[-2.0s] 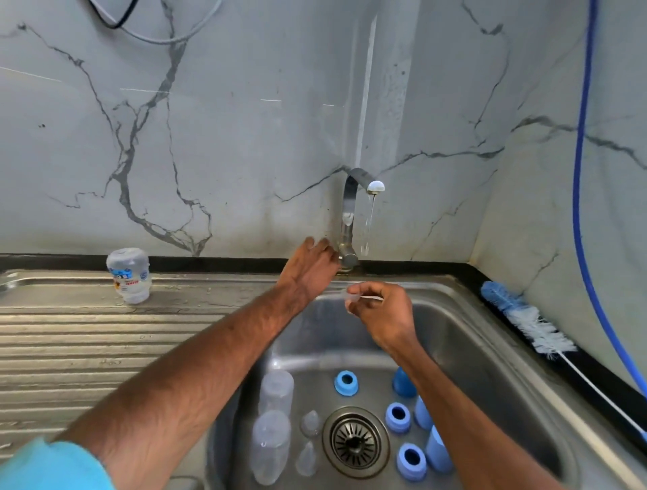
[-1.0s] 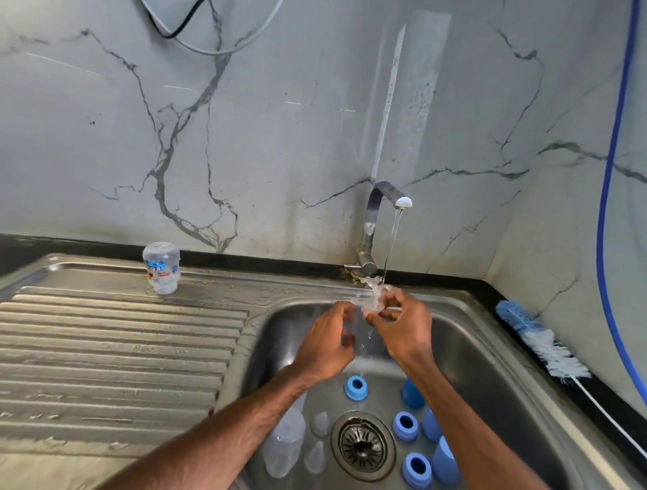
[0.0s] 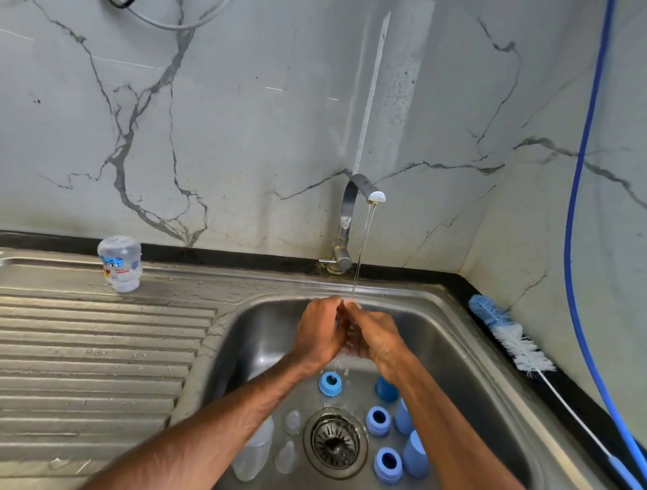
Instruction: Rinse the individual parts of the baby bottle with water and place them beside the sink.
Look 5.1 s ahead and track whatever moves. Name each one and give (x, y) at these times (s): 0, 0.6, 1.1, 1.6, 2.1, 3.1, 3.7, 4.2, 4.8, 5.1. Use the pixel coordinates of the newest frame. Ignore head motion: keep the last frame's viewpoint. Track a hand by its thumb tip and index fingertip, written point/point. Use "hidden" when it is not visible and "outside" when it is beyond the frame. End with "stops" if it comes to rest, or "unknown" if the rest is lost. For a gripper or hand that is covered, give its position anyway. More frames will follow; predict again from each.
clear silicone bottle nipple: (346, 307) (347, 310) (345, 310) (354, 304) (352, 304) (354, 291) (345, 304) (347, 301) (329, 316) (307, 316)
chrome faucet lever handle: (327, 262) (327, 262) (327, 262) (327, 262) (327, 262) (327, 262) (327, 262) (330, 258) (343, 251) (343, 251)
left hand: (348, 317)/(353, 320) (345, 312)/(349, 309) (347, 286)/(334, 325) (357, 300)/(358, 314) (364, 296)/(344, 299) (356, 297)/(347, 286) (322, 295)/(311, 279) (324, 276)/(333, 262) (310, 301)/(323, 297) (251, 312)/(269, 302)
right hand: (349, 304)/(341, 323) (350, 314)/(339, 315) (346, 316)/(345, 312) (360, 309)/(346, 320) (346, 312)/(337, 307) (358, 292)/(352, 295) (346, 304)/(345, 298) (351, 307)/(339, 301) (332, 317)/(334, 309) (309, 311)/(314, 306)

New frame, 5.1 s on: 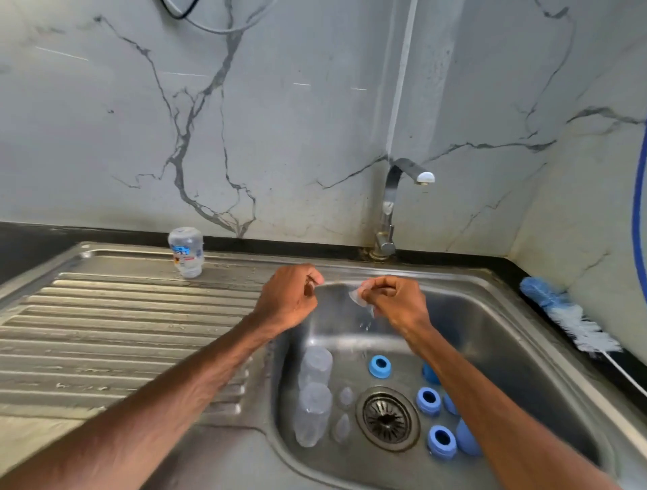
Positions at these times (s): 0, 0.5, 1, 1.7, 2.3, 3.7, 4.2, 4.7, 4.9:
clear silicone bottle nipple: (359, 296) (240, 269) (218, 270) (212, 267) stops
bright blue bottle collar ring: (380, 367) (380, 367) (380, 367) (380, 367) (373, 366) (403, 289) (409, 281) (411, 288) (408, 282)
chrome faucet lever handle: (389, 235) (389, 235) (389, 235) (389, 235) (389, 235) (390, 231) (374, 247) stops
left hand: (305, 294)/(320, 285) (221, 286)/(215, 282) (218, 280)/(202, 280) (309, 310)/(318, 302) (343, 319)/(348, 311) (376, 255)/(391, 234) (368, 287)/(377, 253) (409, 305)/(417, 286) (400, 288)/(406, 281)
right hand: (360, 293)/(364, 288) (243, 266)/(242, 263) (225, 270)/(224, 260) (373, 325)/(363, 325) (377, 378)/(370, 359) (387, 298)/(399, 279) (392, 288)/(394, 284) (407, 277)/(398, 297) (404, 284)/(396, 290)

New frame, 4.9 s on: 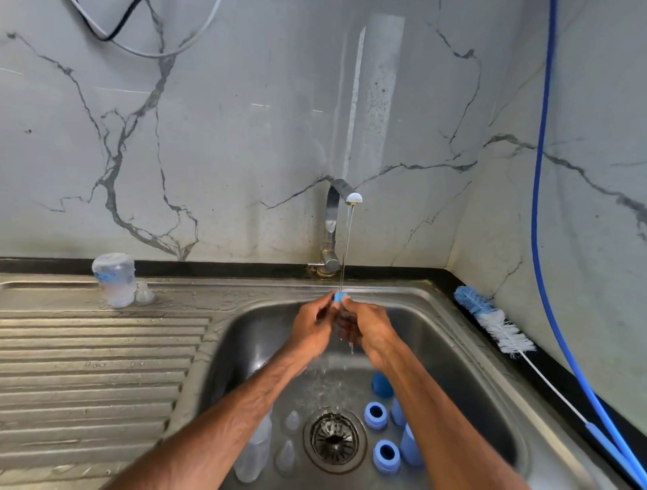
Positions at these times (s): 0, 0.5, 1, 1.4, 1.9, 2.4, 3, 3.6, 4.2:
bright blue bottle collar ring: (339, 299) (340, 303) (338, 307) (339, 311) (338, 307) (336, 314) (337, 305) (337, 307) (272, 308)
chrome faucet lever handle: (315, 265) (315, 265) (315, 265) (315, 265) (315, 265) (315, 265) (315, 265) (332, 249) (332, 253)
left hand: (339, 304)/(346, 297) (339, 310)/(345, 292) (345, 310)/(348, 293) (344, 321)/(348, 292) (341, 319)/(345, 303) (326, 319)/(327, 316) (313, 286)/(314, 269) (335, 269)/(336, 240) (271, 326)/(270, 296)
right hand: (344, 300)/(337, 307) (346, 299)/(339, 307) (351, 297)/(342, 310) (348, 296)/(327, 309) (340, 302)/(328, 305) (330, 308)/(335, 300) (330, 307)/(336, 292) (342, 298)/(338, 288) (283, 288)/(267, 311)

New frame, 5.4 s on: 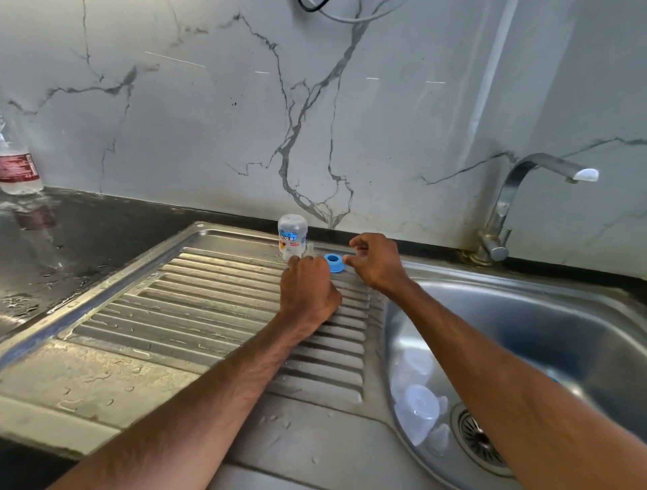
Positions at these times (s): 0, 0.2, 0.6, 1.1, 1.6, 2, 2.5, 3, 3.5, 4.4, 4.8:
dark blue dome bottle cap: (601, 404) (601, 404) (601, 404) (601, 404) (601, 404) (601, 404) (572, 401) (567, 307) (561, 305) (554, 310) (559, 318)
chrome faucet lever handle: (505, 239) (505, 239) (505, 239) (505, 239) (505, 239) (505, 239) (505, 239) (508, 232) (485, 246) stops
left hand: (329, 282)/(323, 266) (352, 286)/(353, 276) (464, 337)/(473, 331) (478, 356)/(486, 350) (476, 358)/(485, 356) (473, 357)/(484, 358) (497, 359)/(506, 356) (493, 265)/(520, 224) (465, 266)/(491, 233) (476, 314)/(482, 310) (500, 305)/(498, 298)
right hand: (344, 258)/(354, 244) (399, 272)/(393, 267) (494, 434)/(490, 421) (479, 420)/(471, 404) (482, 421)/(484, 408) (527, 379)/(521, 383) (530, 406)/(528, 381) (506, 294)/(518, 293) (495, 311)/(507, 291) (488, 315)/(507, 296) (513, 302)/(497, 314)

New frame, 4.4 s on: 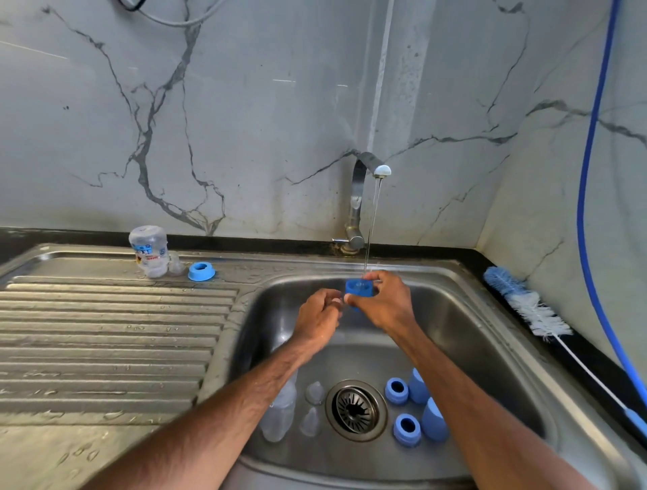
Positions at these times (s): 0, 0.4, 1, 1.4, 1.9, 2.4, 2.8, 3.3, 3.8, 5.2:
dark blue dome bottle cap: (359, 290) (357, 297) (354, 290) (359, 287) (361, 284) (378, 275) (375, 281) (364, 281) (368, 285) (309, 281)
chrome faucet lever handle: (340, 240) (340, 240) (340, 240) (340, 240) (340, 240) (340, 240) (340, 240) (340, 241) (349, 231) (357, 229)
left hand: (335, 302)/(342, 296) (348, 291)/(351, 284) (352, 307)/(351, 281) (355, 319)/(351, 298) (361, 278)/(365, 275) (372, 262)/(370, 266) (370, 278)/(367, 265) (337, 269)/(335, 251) (344, 256)/(356, 234) (315, 297)/(305, 282)
right hand: (344, 301)/(361, 281) (362, 285)/(353, 298) (346, 296)/(353, 278) (346, 302)/(357, 277) (371, 286)/(347, 296) (383, 282)/(357, 286) (379, 266)/(365, 278) (347, 289)/(360, 273) (349, 289)/(374, 275) (303, 284)/(309, 280)

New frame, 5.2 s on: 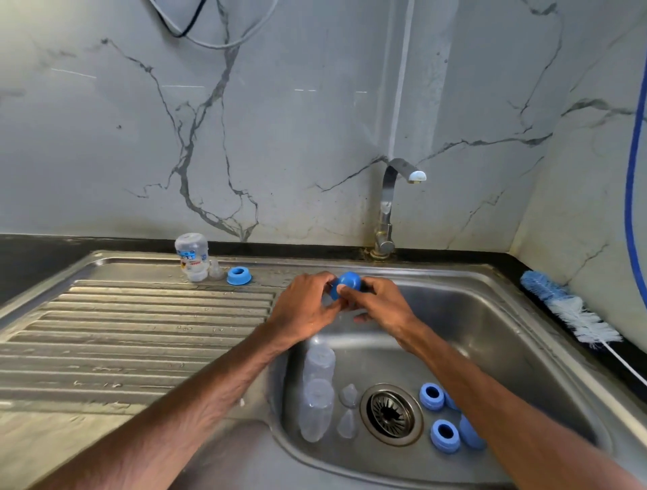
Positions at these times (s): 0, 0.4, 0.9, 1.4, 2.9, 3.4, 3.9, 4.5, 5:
dark blue dome bottle cap: (347, 285) (308, 276) (263, 271) stops
small clear plastic baby bottle: (319, 363) (319, 363) (319, 363) (319, 363) (390, 326) (397, 310) stops
chrome faucet lever handle: (389, 233) (389, 233) (389, 233) (389, 233) (389, 233) (389, 233) (384, 238) (371, 246) (371, 246)
left hand: (352, 301)/(341, 286) (251, 290)/(258, 278) (242, 293)/(238, 285) (261, 295)/(261, 288) (300, 317)/(310, 319) (354, 254)/(377, 219) (368, 258)/(389, 233) (346, 291)/(355, 244) (346, 306)/(354, 269)
right hand: (340, 288)/(344, 284) (302, 278)/(313, 268) (259, 275)/(271, 259) (297, 256)/(299, 246) (395, 312)/(403, 322) (389, 313)/(387, 305) (376, 322)/(391, 294) (384, 323)/(403, 288) (383, 320)/(400, 288)

